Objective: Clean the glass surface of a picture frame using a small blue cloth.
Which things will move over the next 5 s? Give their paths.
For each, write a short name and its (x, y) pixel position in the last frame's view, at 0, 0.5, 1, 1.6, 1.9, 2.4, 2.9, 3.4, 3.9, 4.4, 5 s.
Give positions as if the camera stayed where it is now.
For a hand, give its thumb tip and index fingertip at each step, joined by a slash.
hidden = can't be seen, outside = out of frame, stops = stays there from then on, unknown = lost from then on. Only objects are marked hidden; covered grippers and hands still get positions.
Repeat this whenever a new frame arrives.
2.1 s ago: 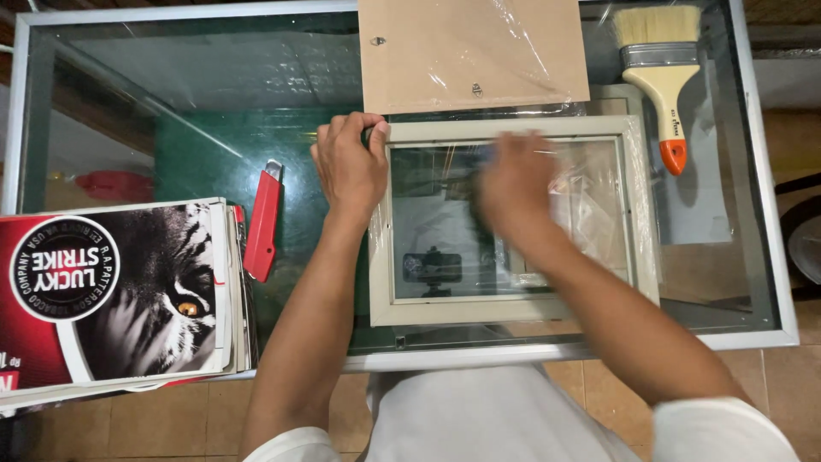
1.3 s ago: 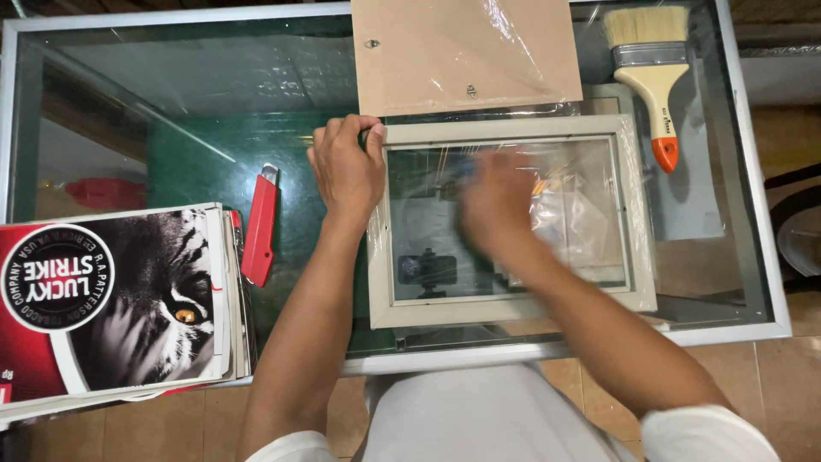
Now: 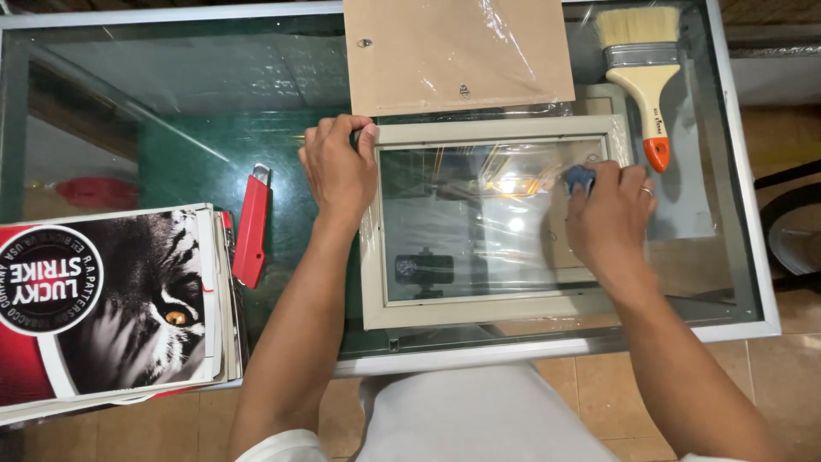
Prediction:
small blue denim cloth: (579, 178) (481, 199) (409, 181) (509, 168) (389, 160) (433, 274) (517, 191) (504, 212) (470, 209) (452, 163) (515, 175)
left hand: (373, 129)/(369, 131) (371, 129)/(367, 131) (371, 129)/(365, 130) (372, 129)/(368, 131) (366, 129)/(366, 131) (364, 124)/(362, 128) (437, 168)/(436, 145) (491, 212)/(489, 162) (486, 204)/(477, 190) (461, 177)/(431, 166) (505, 188)/(505, 161)
right hand: (573, 193)/(590, 174) (488, 215)/(487, 191) (407, 198)/(415, 177) (505, 180)/(513, 163) (394, 177)/(385, 158) (436, 280)/(422, 265) (510, 182)/(520, 153) (527, 192)/(510, 177) (512, 176)/(523, 158) (595, 128)/(601, 117) (603, 133)/(602, 114)

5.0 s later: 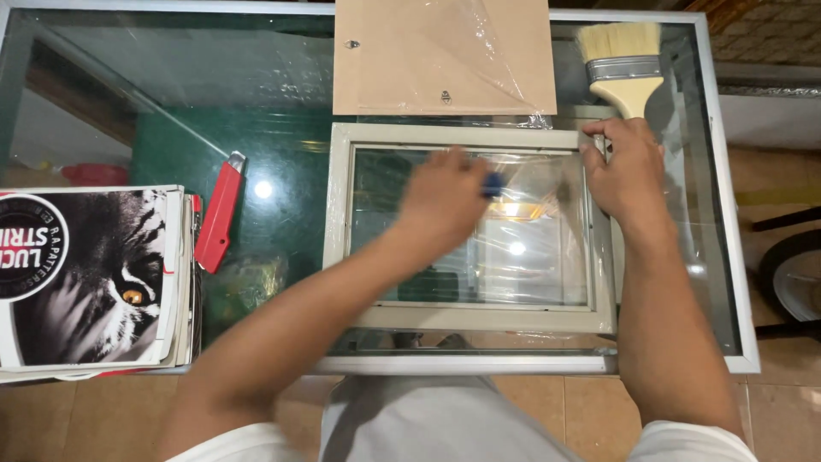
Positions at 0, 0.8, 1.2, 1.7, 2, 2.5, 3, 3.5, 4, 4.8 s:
small blue denim cloth: (491, 185) (532, 169) (435, 156) (564, 180) (414, 192) (473, 239) (537, 292) (422, 277) (539, 253) hidden
left hand: (481, 197)/(482, 170) (506, 179)/(510, 162) (435, 171)/(413, 145) (546, 194)/(547, 164) (405, 212)/(394, 184) (582, 175)/(583, 164) (527, 283)/(545, 289) (412, 262)/(432, 280) (516, 259)/(537, 243) (559, 212)/(555, 209)

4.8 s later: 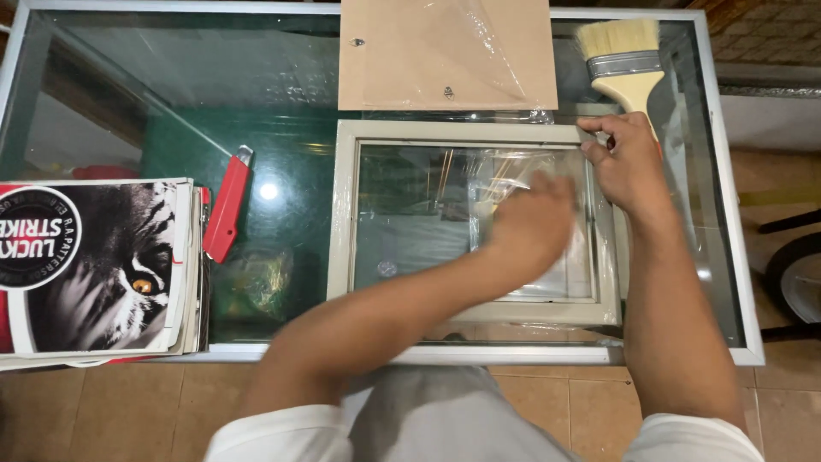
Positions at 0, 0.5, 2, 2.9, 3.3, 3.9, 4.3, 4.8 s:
small blue denim cloth: hidden hidden (378, 152) (380, 165) (439, 213) (532, 289) (536, 258) (540, 224)
left hand: (554, 201)/(550, 199) (456, 173)/(446, 141) (374, 166)/(351, 157) (378, 179)/(359, 165) (536, 161)/(535, 151) (511, 278)/(529, 277) (406, 219)/(406, 204) (516, 232)/(529, 210)

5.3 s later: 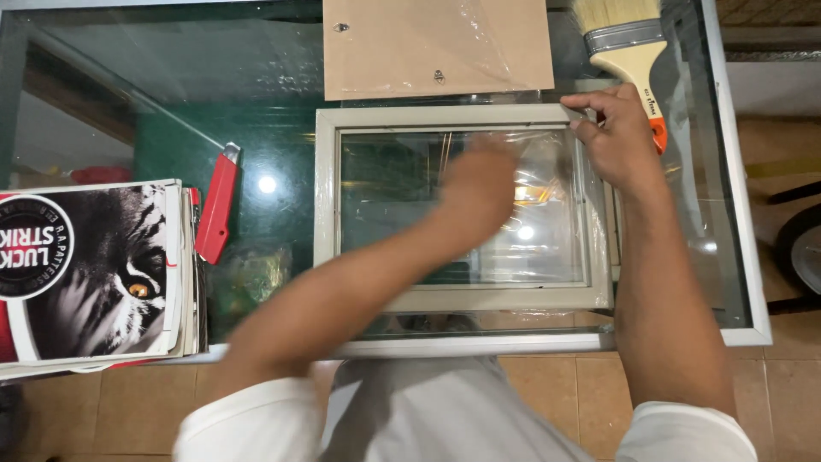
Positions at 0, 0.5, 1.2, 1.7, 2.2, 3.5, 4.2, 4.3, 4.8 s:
small blue denim cloth: (470, 186) (406, 164) (554, 145) (571, 157) (590, 170) (399, 234) (537, 191) (453, 167) (502, 171)
left hand: (489, 188)/(490, 156) (401, 181)/(379, 158) (529, 157)/(529, 138) (427, 180)/(410, 149) (565, 155)/(572, 130) (379, 236)/(411, 221) (509, 190)/(537, 170) (432, 194)/(437, 160) (549, 150)/(539, 144)

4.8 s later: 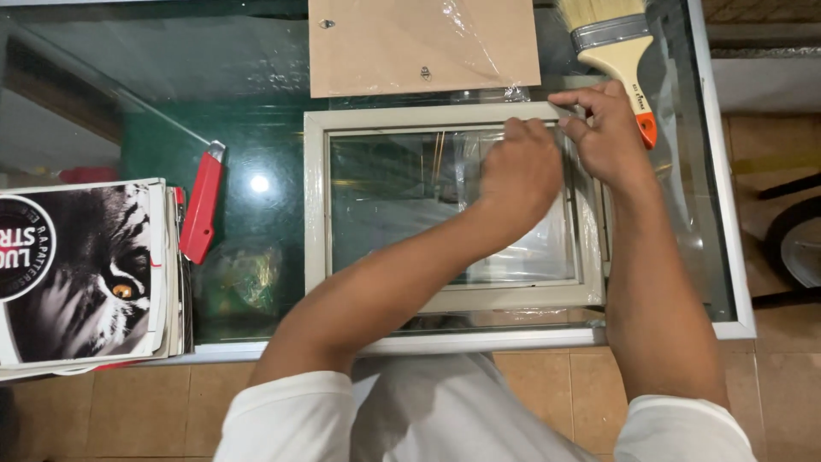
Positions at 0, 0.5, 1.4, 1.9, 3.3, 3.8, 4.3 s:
small blue denim cloth: (488, 166) (541, 170) (338, 171) (471, 165) (512, 252) (352, 250) (434, 188)
cream picture frame with glass: (450, 208) (449, 207) (446, 207) (448, 208) (443, 212) (443, 211) (422, 212)
left hand: (535, 145)/(525, 139) (345, 139)/(325, 113) (323, 132)/(308, 114) (324, 131)/(314, 111) (321, 130)/(313, 116) (319, 128)/(308, 108) (393, 162)/(398, 148)
right hand: (565, 123)/(553, 102) (560, 127)/(568, 111) (363, 170)/(342, 144) (463, 177)/(476, 160) (523, 271)/(510, 242) (357, 254)/(344, 228) (457, 138)/(450, 152)

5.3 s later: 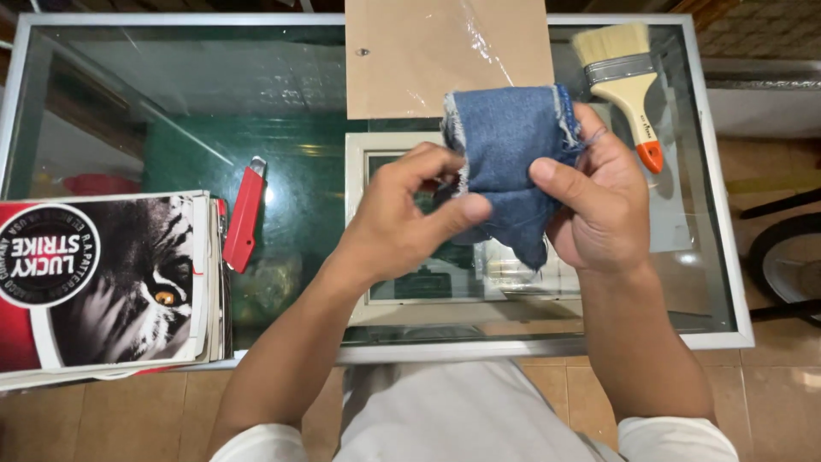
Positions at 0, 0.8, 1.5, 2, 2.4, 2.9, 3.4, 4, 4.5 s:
small blue denim cloth: (509, 167) (494, 190) (553, 149) (579, 101) (548, 182) (564, 154) (534, 193) (511, 174) (517, 159)
left hand: (486, 209)/(476, 179) (481, 151)/(485, 41) (533, 179)/(495, 53) (532, 103)/(549, 75) (522, 190)/(548, 164) (512, 155)/(520, 132) (499, 184)/(510, 135) (485, 167)/(503, 138) (499, 167)/(506, 123)
right hand: (541, 170)/(538, 105) (503, 288)/(488, 284) (570, 166)/(586, 128) (569, 149)/(608, 80) (527, 182)/(568, 102) (665, 166)/(566, 66) (545, 164)/(541, 161) (521, 181)/(532, 109) (608, 146)/(540, 71)

